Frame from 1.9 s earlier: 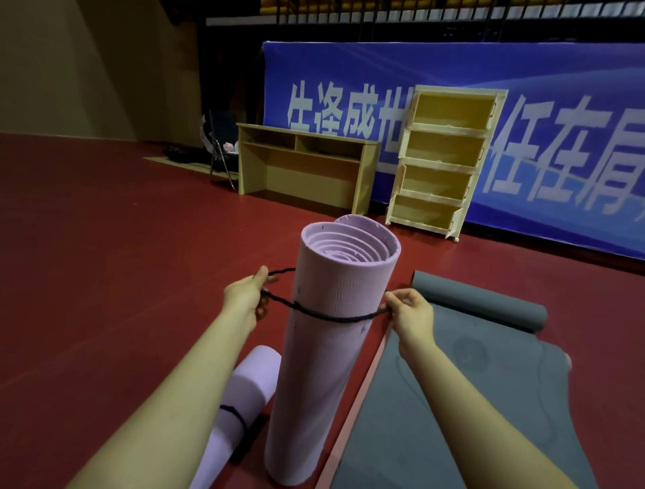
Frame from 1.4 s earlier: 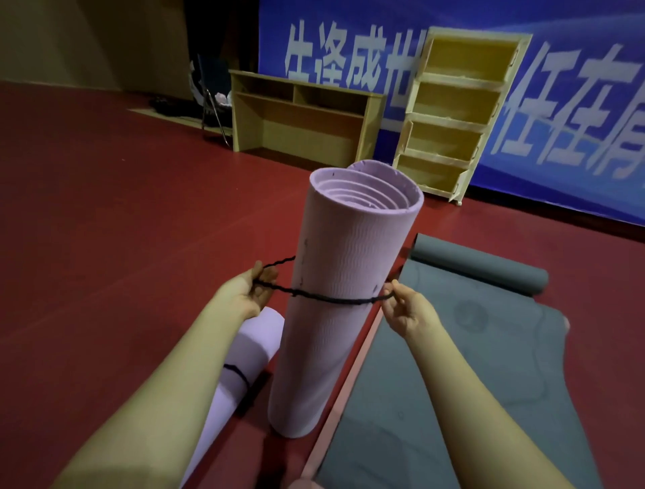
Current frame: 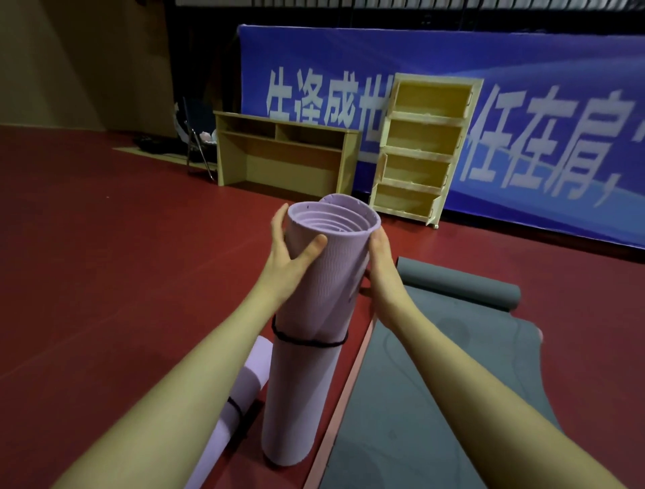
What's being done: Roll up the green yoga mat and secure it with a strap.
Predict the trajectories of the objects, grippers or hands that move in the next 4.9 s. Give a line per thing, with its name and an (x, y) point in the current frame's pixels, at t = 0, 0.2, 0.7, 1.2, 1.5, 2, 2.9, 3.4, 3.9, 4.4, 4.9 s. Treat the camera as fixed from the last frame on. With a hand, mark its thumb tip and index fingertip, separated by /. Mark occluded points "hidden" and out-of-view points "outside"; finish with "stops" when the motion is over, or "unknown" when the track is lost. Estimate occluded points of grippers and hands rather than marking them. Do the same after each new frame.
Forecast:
rolled purple yoga mat: (310, 333) (321, 316) (325, 307) (325, 315) (325, 311) (343, 312) (289, 392) (293, 396) (292, 438) (284, 448) (265, 437)
black elastic strap loop: (308, 343) (319, 326) (323, 327) (323, 327) (323, 327) (346, 339) (300, 383) (306, 377) (314, 407) (289, 398) (269, 387)
left hand: (322, 237)/(290, 204) (333, 213)/(303, 183) (326, 209)/(311, 217) (320, 228)/(317, 221) (323, 222)/(317, 216) (351, 319)/(310, 255) (336, 332)/(290, 266) (327, 338)/(300, 301) (311, 381)/(306, 361) (306, 451)/(285, 408) (271, 430)/(264, 417)
right hand: (373, 222)/(361, 213) (379, 201)/(368, 190) (374, 210)/(375, 198) (357, 226)/(346, 214) (357, 224)/(341, 226) (367, 257)/(372, 241) (354, 278)/(364, 255) (338, 341)/(335, 315) (325, 387)/(321, 373) (310, 422)/(309, 397) (288, 414)/(283, 394)

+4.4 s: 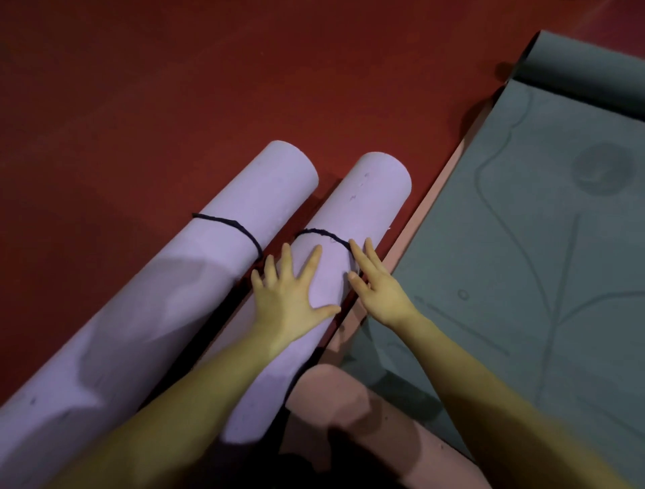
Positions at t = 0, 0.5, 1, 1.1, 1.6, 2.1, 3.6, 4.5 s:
rolled purple yoga mat: (307, 297) (283, 281) (324, 253) stops
black elastic strap loop: (324, 233) (299, 215) (313, 226) stops
green yoga mat: (544, 262) (544, 262) (544, 262) (544, 262) (544, 262) (544, 262) (525, 327) (519, 330)
left hand: (337, 306)/(313, 249) (290, 274)/(284, 255) (429, 211)/(408, 165) (520, 221)/(494, 164) outside outside/(562, 440) (487, 466)/(480, 423) (486, 447)/(482, 412)
right hand: (347, 272)/(349, 240) (316, 259)/(311, 230) (489, 238)/(489, 187) (601, 259)/(602, 193) outside outside/(599, 443) outside outside

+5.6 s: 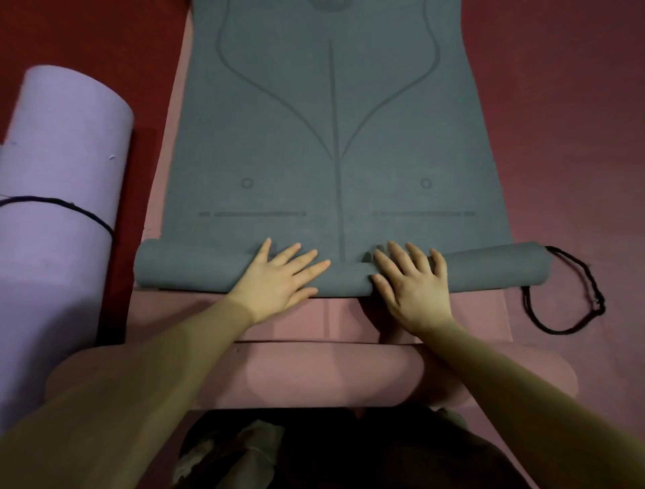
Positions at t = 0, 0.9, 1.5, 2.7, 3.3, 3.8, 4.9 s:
green yoga mat: (338, 171) (335, 154) (334, 148) (334, 83) (332, 84) (334, 100) (338, 148)
left hand: (312, 286)/(320, 260) (318, 255)/(316, 237) (322, 243)/(317, 221) (325, 201)/(325, 153) (323, 188)/(324, 139) (316, 223)/(317, 180) (317, 250)/(314, 225)
right hand: (377, 272)/(382, 255) (365, 255)/(367, 234) (366, 253)/(367, 225) (360, 208)/(369, 169) (352, 193)/(356, 147) (359, 209)/(362, 180) (361, 235)/(361, 211)

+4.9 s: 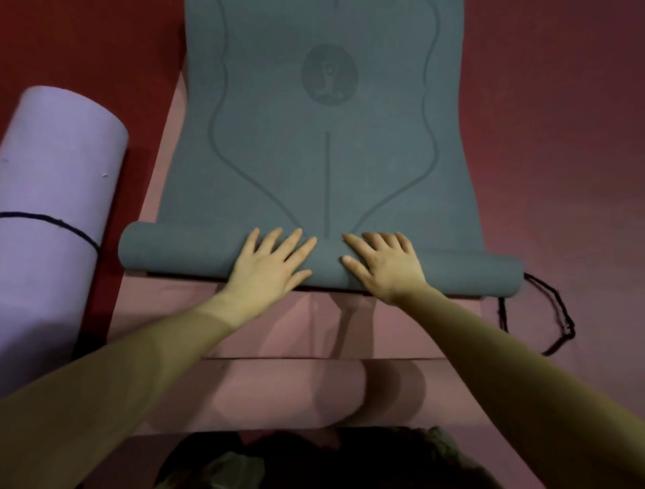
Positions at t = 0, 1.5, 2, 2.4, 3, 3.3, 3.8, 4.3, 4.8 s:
green yoga mat: (326, 176) (327, 131) (338, 152) (342, 192) (342, 179) (343, 169) (343, 152) (343, 136) (343, 134)
left hand: (304, 272)/(302, 247) (312, 218)/(320, 157) (323, 251)/(332, 199) (323, 302)/(334, 247) (317, 284)/(312, 249) (321, 261)/(320, 219) (320, 234)/(305, 202) (323, 218)/(324, 155) (330, 220)/(327, 163)
right hand: (347, 258)/(348, 235) (345, 218)/(352, 167) (363, 264)/(370, 219) (366, 318)/(374, 267) (364, 281)/(364, 250) (366, 267)/(366, 240) (361, 228)/(366, 209) (351, 223)/(365, 164) (365, 233)/(370, 179)

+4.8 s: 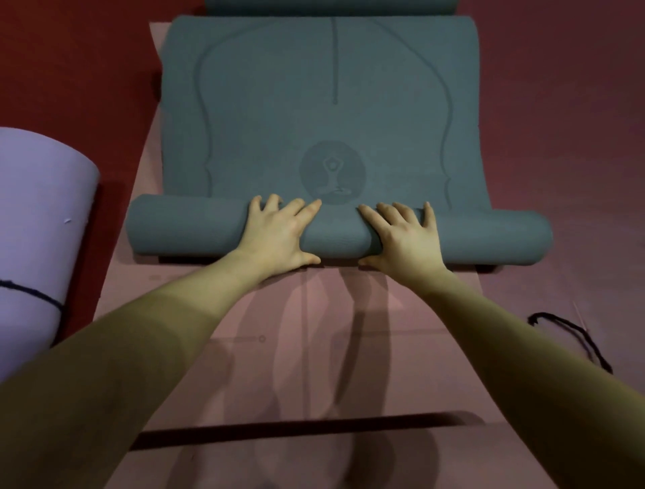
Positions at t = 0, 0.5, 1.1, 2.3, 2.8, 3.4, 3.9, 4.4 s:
green yoga mat: (333, 161) (345, 207) (344, 222) (346, 184) (345, 172) (359, 216) (363, 223) (365, 207)
left hand: (322, 258)/(317, 194) (316, 346)/(312, 277) (326, 339)/(325, 262) (333, 228)/(334, 192) (327, 253)/(331, 181) (344, 324)/(349, 249) (342, 328)/(350, 250) (345, 284)/(348, 239)
right hand: (364, 269)/(366, 208) (375, 347)/(379, 278) (366, 331)/(383, 284) (353, 273)/(374, 218) (364, 260)/(365, 187) (384, 342)/(387, 268) (385, 330)/(388, 278) (384, 293)/(389, 259)

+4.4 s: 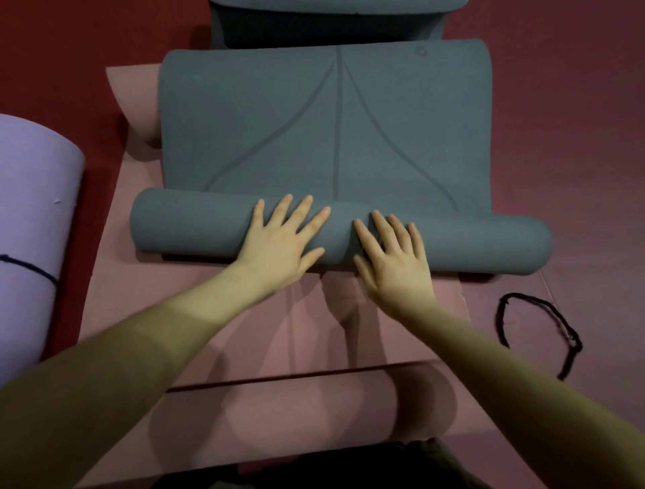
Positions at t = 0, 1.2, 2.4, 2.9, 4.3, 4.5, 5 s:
green yoga mat: (338, 176) (337, 131) (360, 189) (359, 176) (391, 220) (395, 225) (391, 225)
left hand: (322, 248)/(324, 208) (306, 209)/(314, 140) (323, 286)/(341, 221) (332, 233)/(326, 193) (348, 332)/(361, 251) (343, 324)/(357, 267) (348, 252)/(354, 191)
right hand: (358, 254)/(363, 225) (362, 220)/(360, 155) (373, 291)/(386, 240) (374, 241)/(383, 213) (399, 344)/(414, 268) (403, 337)/(421, 269) (417, 266)/(423, 239)

